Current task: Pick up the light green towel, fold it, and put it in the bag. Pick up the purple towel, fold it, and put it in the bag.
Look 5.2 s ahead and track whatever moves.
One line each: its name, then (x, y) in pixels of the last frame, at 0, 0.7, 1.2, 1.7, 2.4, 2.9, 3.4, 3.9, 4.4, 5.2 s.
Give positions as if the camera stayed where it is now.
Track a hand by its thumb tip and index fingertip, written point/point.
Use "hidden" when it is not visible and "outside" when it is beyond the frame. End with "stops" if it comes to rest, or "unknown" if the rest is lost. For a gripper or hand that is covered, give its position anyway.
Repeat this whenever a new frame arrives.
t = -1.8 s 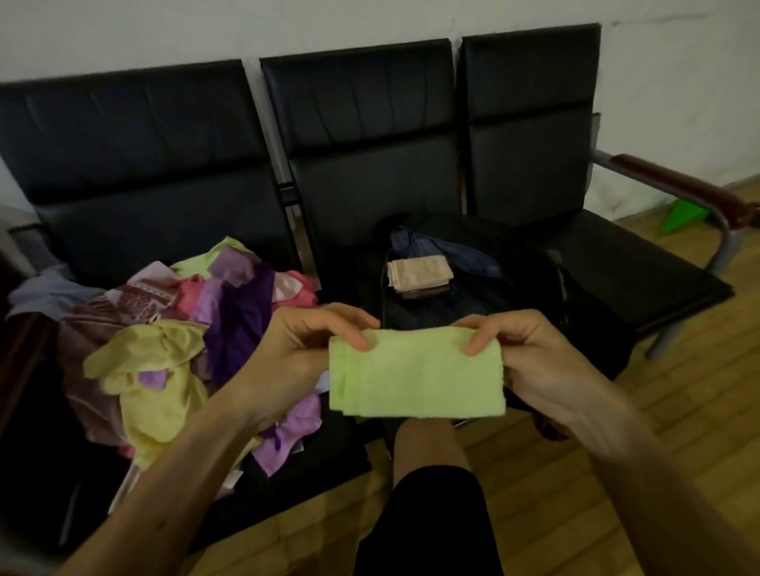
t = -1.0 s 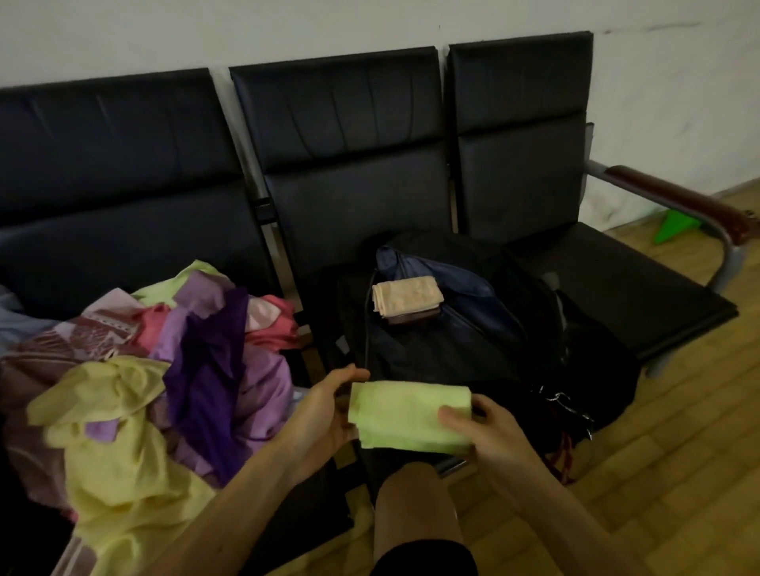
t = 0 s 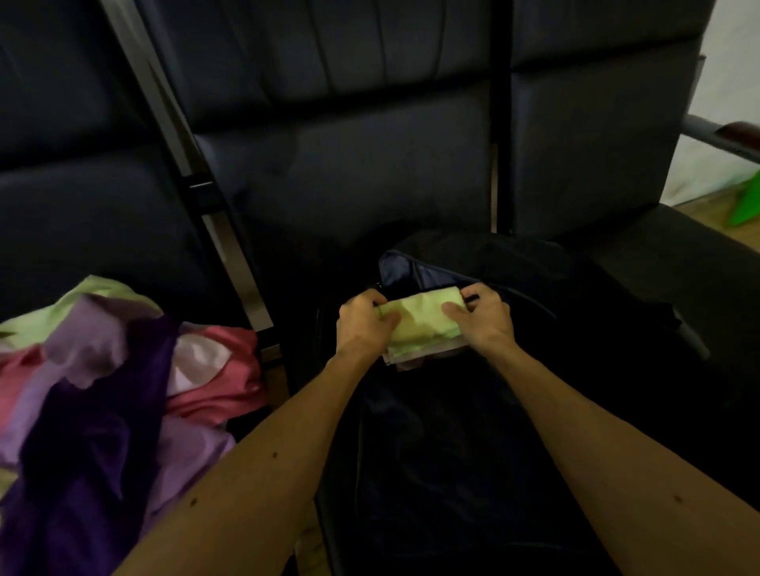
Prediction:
dark purple towel: (85, 457) (85, 457) (136, 468) (106, 477) outside hidden outside outside outside hidden
left hand: (398, 312)/(384, 300) outside outside outside unknown
right hand: (443, 305)/(458, 297) outside outside outside unknown

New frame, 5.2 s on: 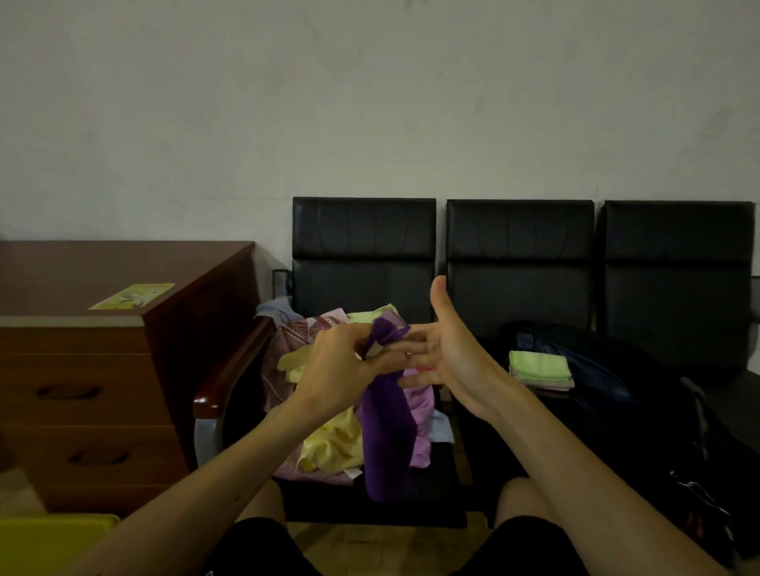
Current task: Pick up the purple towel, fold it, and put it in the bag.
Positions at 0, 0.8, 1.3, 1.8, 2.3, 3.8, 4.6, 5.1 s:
dark purple towel: (387, 416) (397, 426) (377, 408) (366, 444) (399, 474) (422, 286) (420, 300) (449, 386)
left hand: (409, 351)/(403, 342) (344, 302)/(362, 331) (361, 300)/(385, 310) (333, 339)/(344, 356) (383, 430)/(386, 416) (353, 230)/(364, 233) (385, 248)/(378, 219) (427, 384)/(437, 377)
right hand: (433, 284)/(378, 342) (422, 353)/(418, 331) (388, 422)/(380, 415) (402, 400)/(381, 394) (418, 414)/(411, 388) (494, 240)/(482, 212) (483, 237)/(430, 254) (463, 364)/(456, 354)

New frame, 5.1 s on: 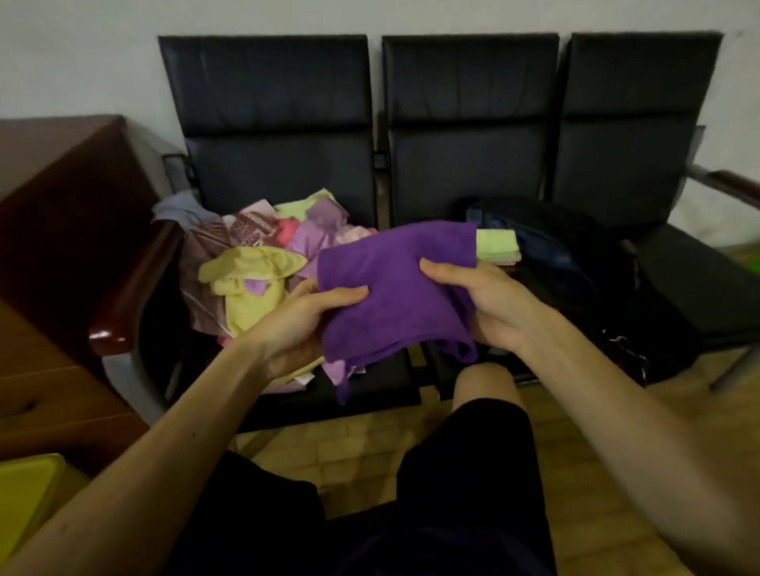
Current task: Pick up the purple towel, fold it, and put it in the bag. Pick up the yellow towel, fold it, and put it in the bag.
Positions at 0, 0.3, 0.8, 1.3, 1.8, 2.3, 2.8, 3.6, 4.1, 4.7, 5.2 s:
dark purple towel: (398, 295) (414, 329) (435, 317) (464, 328) (510, 272) (495, 282) stops
yellow towel: (252, 289) (252, 289) (252, 289) (252, 289) (252, 289) (252, 289) (252, 289) (265, 314) (256, 292) (288, 175) (300, 155)
left hand: (371, 297)/(382, 286) (381, 318)/(390, 316) (389, 319)/(393, 308) (416, 303)/(426, 314) (487, 277)/(487, 271) (478, 284)/(478, 280) (478, 226)/(481, 228) (306, 370)/(298, 354) (286, 315)/(284, 312) (268, 99)/(226, 63) outside
right hand: (414, 269)/(405, 255) (435, 321)/(430, 307) (469, 328)/(458, 307) (504, 295)/(497, 328) (525, 280)/(530, 269) (511, 284)/(512, 279) (496, 251)/(493, 249) (311, 356)/(318, 349) (290, 294)/(300, 301) outside outside

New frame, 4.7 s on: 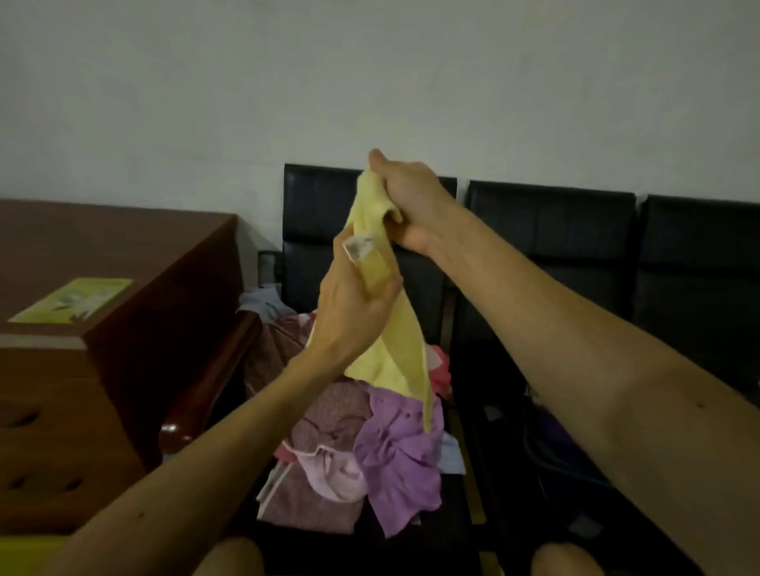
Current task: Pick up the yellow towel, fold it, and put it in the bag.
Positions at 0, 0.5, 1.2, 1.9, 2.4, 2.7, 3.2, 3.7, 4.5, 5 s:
yellow towel: (386, 311) (408, 305) (428, 360) (415, 423) (410, 470) (398, 492) (394, 525) outside (411, 441) (442, 405)
left hand: (408, 277)/(375, 242) (402, 122)/(423, 145) (442, 230)/(443, 225) (318, 303)/(328, 298) (308, 381)/(318, 378) (310, 398)/(319, 417) (398, 431)/(398, 460) (441, 466)/(441, 440) (432, 338)/(444, 341) (386, 282)/(393, 298)
right hand: (370, 159)/(366, 181) outside/(465, 19) (534, 174)/(558, 211) (528, 318)/(547, 330) (517, 366)/(512, 379) (497, 408)/(483, 418) (433, 441)/(433, 485) (445, 424)/(403, 458) (461, 398)/(439, 373) (499, 264)/(483, 276)

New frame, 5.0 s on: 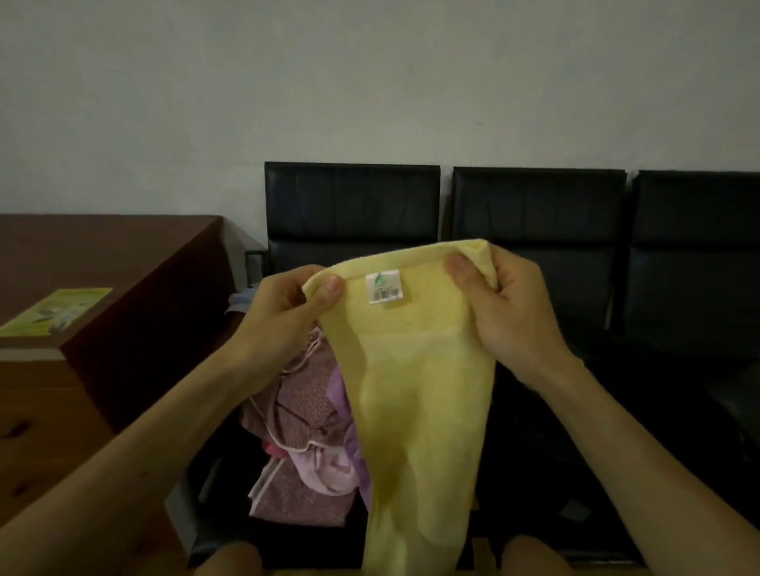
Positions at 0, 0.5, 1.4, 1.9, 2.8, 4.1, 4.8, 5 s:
yellow towel: (418, 398) (421, 443) (399, 464) (415, 436) (366, 472) (392, 432) (388, 462) (388, 454)
left hand: (339, 279)/(352, 294) (384, 306)/(403, 315) (337, 357)/(358, 377) (388, 454)/(404, 464) (365, 415)/(377, 384) (354, 363)/(349, 343) (367, 383)/(358, 372) (385, 385)/(371, 398)
right hand: (451, 254)/(434, 267) (463, 328)/(432, 338) (431, 397)/(393, 389) (454, 339)/(423, 345) (416, 439)/(399, 433) (435, 364)/(436, 357) (458, 393)/(474, 413) (468, 407)/(460, 422)

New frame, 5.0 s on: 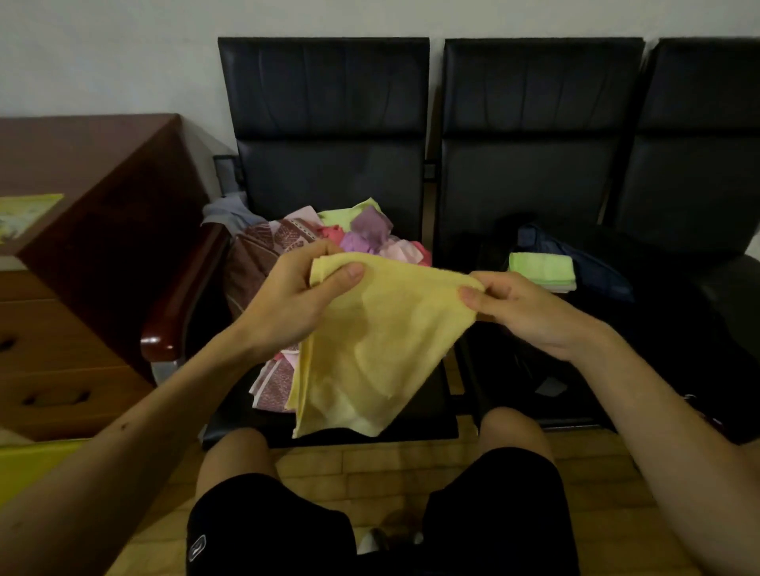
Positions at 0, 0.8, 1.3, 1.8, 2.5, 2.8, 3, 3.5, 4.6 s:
yellow towel: (374, 336) (391, 389) (390, 370) (396, 345) (378, 289) (389, 317) (405, 317) (455, 364) (559, 341)
left hand: (368, 267)/(354, 283) (313, 281)/(357, 305) (356, 348)/(377, 353) (347, 299)/(346, 299) (331, 252)/(315, 213) (346, 262)/(333, 242) (370, 279)/(353, 262) (434, 281)/(445, 296) (546, 339)/(530, 328)
right hand: (455, 289)/(447, 306) (417, 333)/(390, 329) (418, 326)/(408, 312) (435, 299)/(464, 283) (422, 252)/(430, 217) (441, 263)/(445, 248) (457, 282)/(461, 277) (493, 353)/(481, 343) (576, 328)/(578, 329)

